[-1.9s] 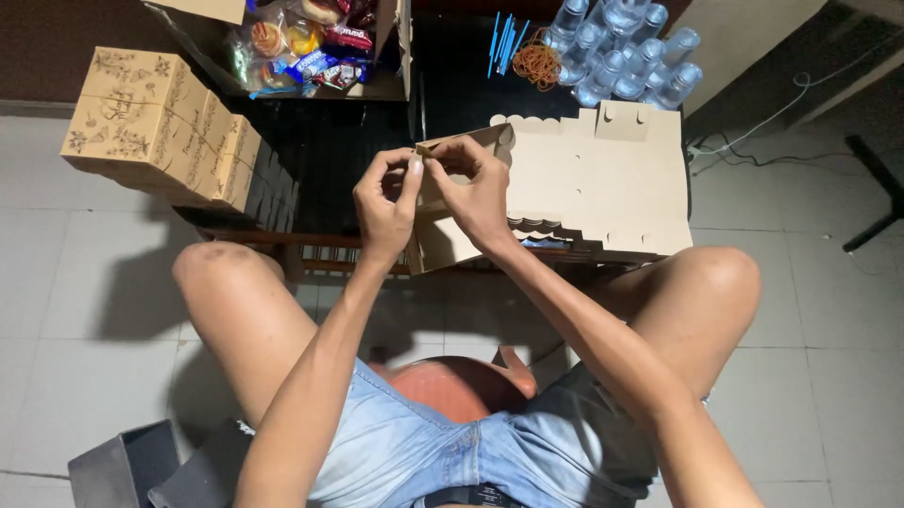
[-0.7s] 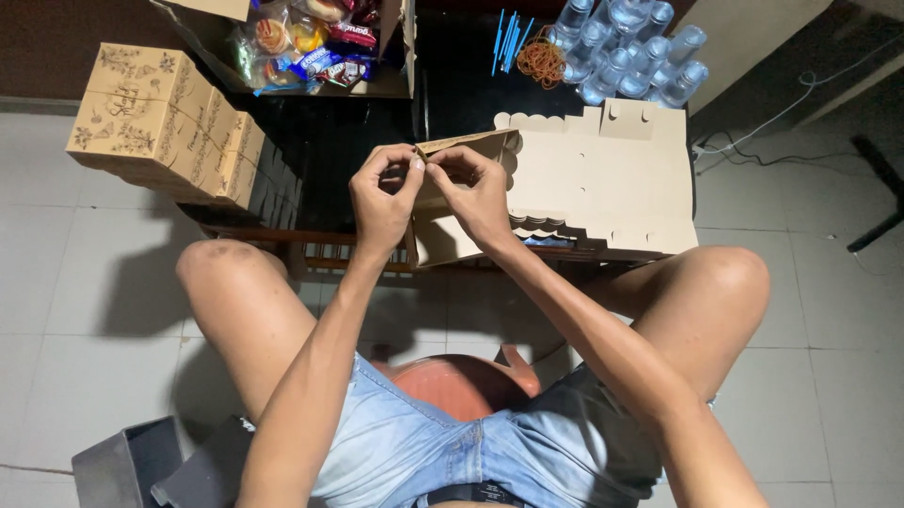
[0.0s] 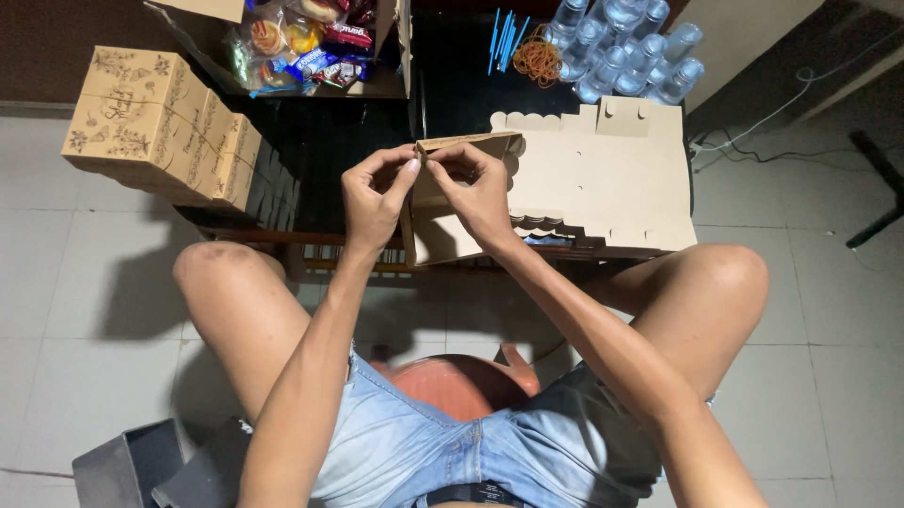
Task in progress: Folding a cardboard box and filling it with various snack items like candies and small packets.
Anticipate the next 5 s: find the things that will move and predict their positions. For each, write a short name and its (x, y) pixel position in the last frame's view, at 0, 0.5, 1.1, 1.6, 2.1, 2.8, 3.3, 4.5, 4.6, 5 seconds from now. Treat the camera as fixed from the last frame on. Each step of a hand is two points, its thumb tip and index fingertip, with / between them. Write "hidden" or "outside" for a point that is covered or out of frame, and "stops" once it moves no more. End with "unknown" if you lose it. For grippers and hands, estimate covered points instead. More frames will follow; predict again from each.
small folding cardboard box: (458, 198) (456, 197) (458, 197) (456, 197) (455, 196) (436, 195) (425, 187) (405, 210) stops
left hand: (419, 161)/(420, 155) (421, 164)/(421, 158) (420, 162)/(421, 157) (421, 161)/(418, 153) (430, 176)/(421, 144) (411, 171)/(408, 135) (391, 152)/(381, 118) (451, 172)/(451, 169) stops
right hand: (425, 164)/(424, 156) (425, 166)/(424, 156) (425, 163)/(424, 155) (433, 160)/(428, 152) (426, 162)/(425, 164) (438, 158)/(441, 162) (481, 165)/(497, 129) (460, 181)/(458, 172) (458, 179)/(457, 171) (460, 173)/(463, 170)

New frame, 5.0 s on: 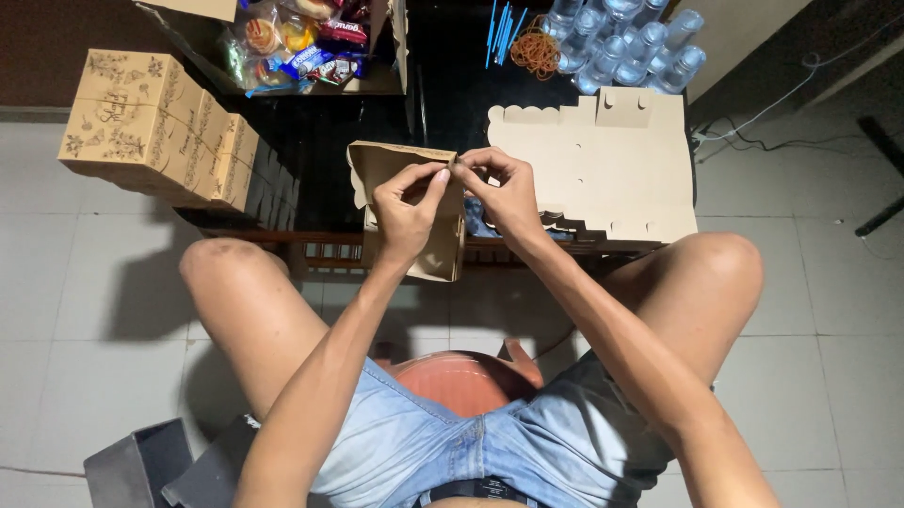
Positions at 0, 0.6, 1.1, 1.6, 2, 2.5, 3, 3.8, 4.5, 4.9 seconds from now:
small folding cardboard box: (407, 209) (407, 212) (408, 213) (406, 213) (405, 210) (397, 207) (399, 208) (401, 208) (425, 190) (442, 182)
left hand: (448, 171)/(450, 166) (451, 173)/(451, 165) (457, 177)/(459, 169) (443, 171)/(449, 159) (450, 172)/(449, 162) (441, 166)/(443, 170) (445, 170)/(447, 174) (442, 175)/(448, 171) (472, 195)/(466, 181) (490, 261)/(473, 220)
right hand: (455, 168)/(459, 165) (452, 168)/(458, 170) (455, 170)/(461, 172) (452, 168)/(455, 164) (451, 172)/(453, 164) (449, 173)/(450, 163) (454, 173)/(453, 165) (446, 182)/(449, 178) (485, 157)/(491, 144) (503, 139)/(510, 130)

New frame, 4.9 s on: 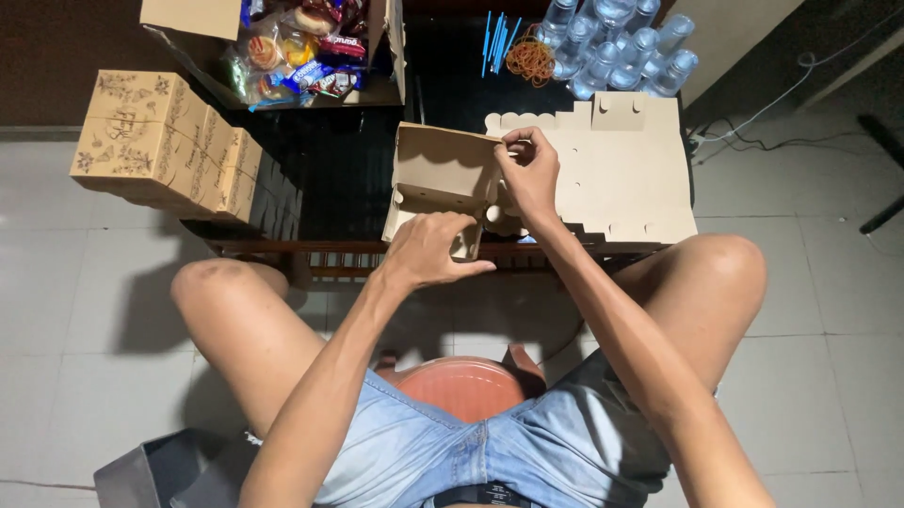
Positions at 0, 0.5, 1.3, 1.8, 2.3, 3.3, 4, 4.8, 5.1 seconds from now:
small folding cardboard box: (441, 190) (421, 175) (417, 178) (414, 162) stops
clear plastic water cup: (674, 73) (674, 73) (674, 73) (674, 73) (674, 73) (690, 69) (668, 23) (432, 163) (414, 172)
left hand: (489, 267)/(472, 227) (434, 254)/(438, 227) (439, 234)/(442, 226) (439, 223)/(443, 211) (449, 227)/(447, 213) (450, 229)/(446, 215) (446, 228)/(442, 229) (410, 159)/(422, 155) (424, 167)/(409, 143)
right hand: (500, 148)/(506, 139) (464, 175)/(492, 138) (452, 201)/(445, 171) (504, 139)/(495, 115) (661, 87)/(683, 47) (701, 73)/(708, 42) (679, 42)/outside (455, 191)/(441, 174) (440, 214)/(432, 185)

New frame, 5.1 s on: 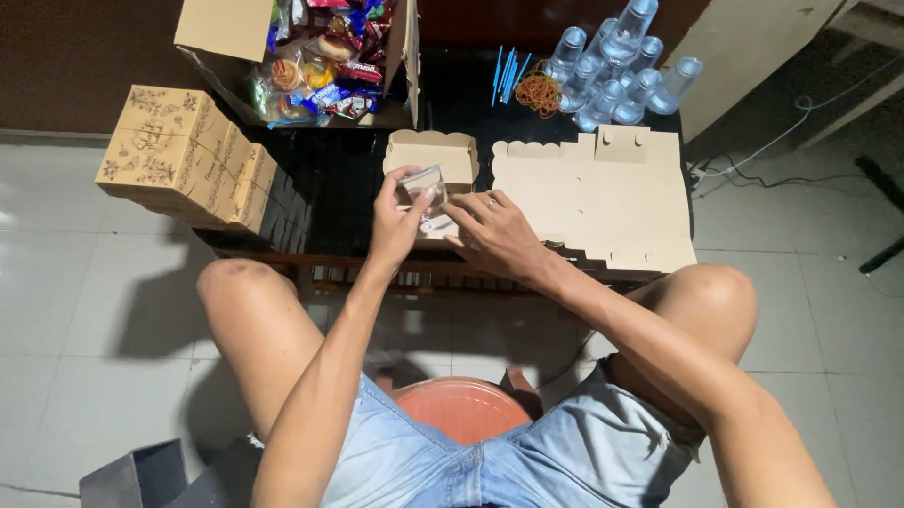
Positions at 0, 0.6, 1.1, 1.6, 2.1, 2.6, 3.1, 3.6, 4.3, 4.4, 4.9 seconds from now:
clear plastic water cup: (425, 196) (454, 221) (454, 223) (453, 216) (457, 213) (455, 208) (449, 214) (454, 220) (457, 209) stops
left hand: (434, 191)/(421, 168) (457, 223)/(447, 191) (453, 222)/(446, 198) (435, 208)/(429, 194) (445, 223)/(445, 215) (442, 204)/(439, 190) (400, 163)/(378, 161) (409, 181)/(399, 178) (429, 188)/(425, 126) (429, 201)/(428, 145) (424, 218)/(419, 172)
right hand: (448, 236)/(442, 208) (467, 263)/(470, 237) (475, 268)/(467, 237) (474, 250)/(471, 221) (471, 246)/(459, 198) (472, 239)/(458, 191) (462, 254)/(437, 210) (467, 248)/(452, 215) (460, 224)/(474, 204) (462, 219)/(475, 204) (462, 175)/(464, 173)

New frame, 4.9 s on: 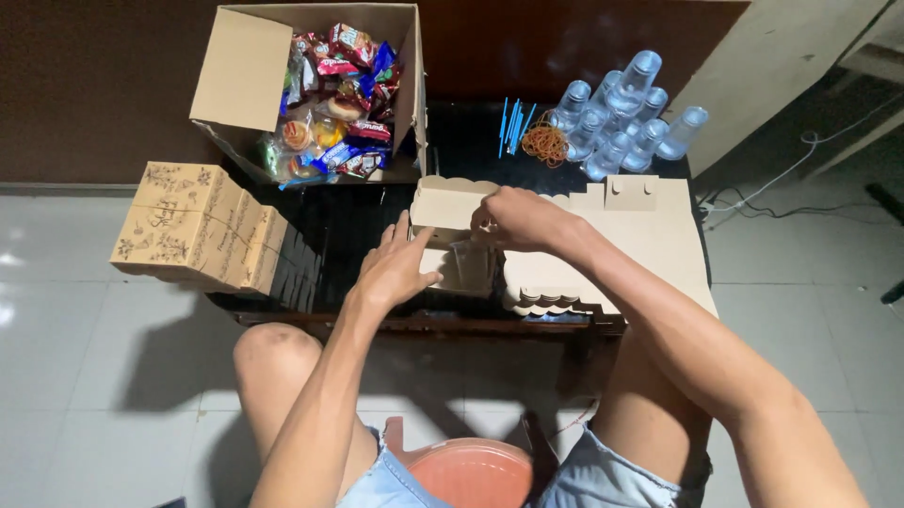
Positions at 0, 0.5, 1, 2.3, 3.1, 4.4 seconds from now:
blue and red snack packets: (353, 159) (353, 159) (353, 159) (352, 145) (436, 256) (441, 268)
left hand: (440, 280)/(433, 231) (429, 292)/(416, 272) (345, 184)/(337, 149) (351, 165)/(347, 153) (437, 266)/(427, 249) (439, 266)/(437, 248)
right hand: (477, 237)/(480, 233) (556, 195)/(564, 188) (533, 199)/(539, 188) (545, 205)/(547, 190) (484, 235)/(474, 210) (481, 245)/(482, 240)

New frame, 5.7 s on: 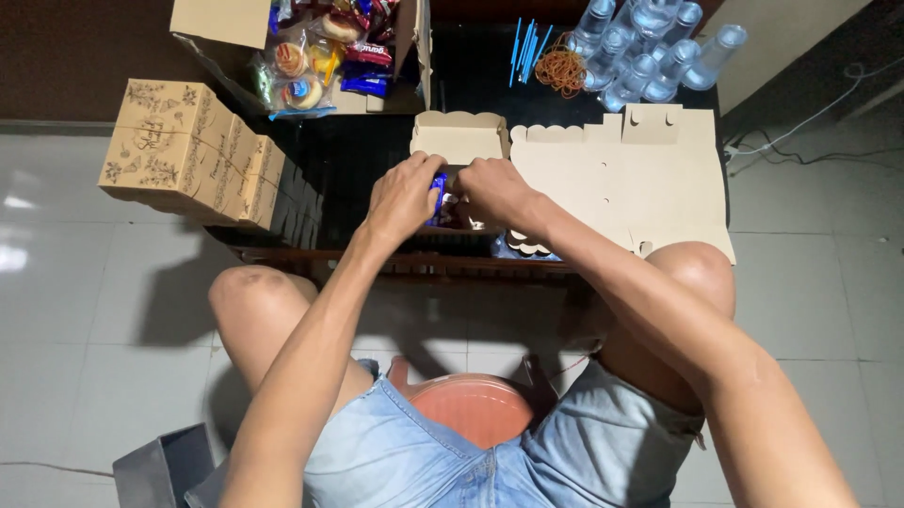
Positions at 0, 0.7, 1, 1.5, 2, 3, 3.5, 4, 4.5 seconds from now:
thin blue straw: hidden hidden hidden hidden hidden hidden (502, 84) (482, 13) (451, 168)
thin blue straw: (514, 51) (514, 51) (514, 51) (514, 51) (514, 51) (514, 46) (499, 32) stops
left hand: (434, 192)/(442, 166) (427, 221)/(432, 199) (427, 220)/(433, 201) (432, 216)/(432, 189) (431, 170)/(416, 158) (431, 183)/(425, 166) (427, 181)/(421, 164) (426, 173)/(415, 161) (427, 181)/(422, 158)
right hand: (465, 209)/(468, 200) (461, 208)/(468, 201) (463, 203)/(464, 202) (461, 199)/(464, 193) (503, 94)/(519, 88) (509, 107)/(507, 102) (521, 107)/(521, 86) (507, 43)/(499, 34) (483, 169)/(480, 168)

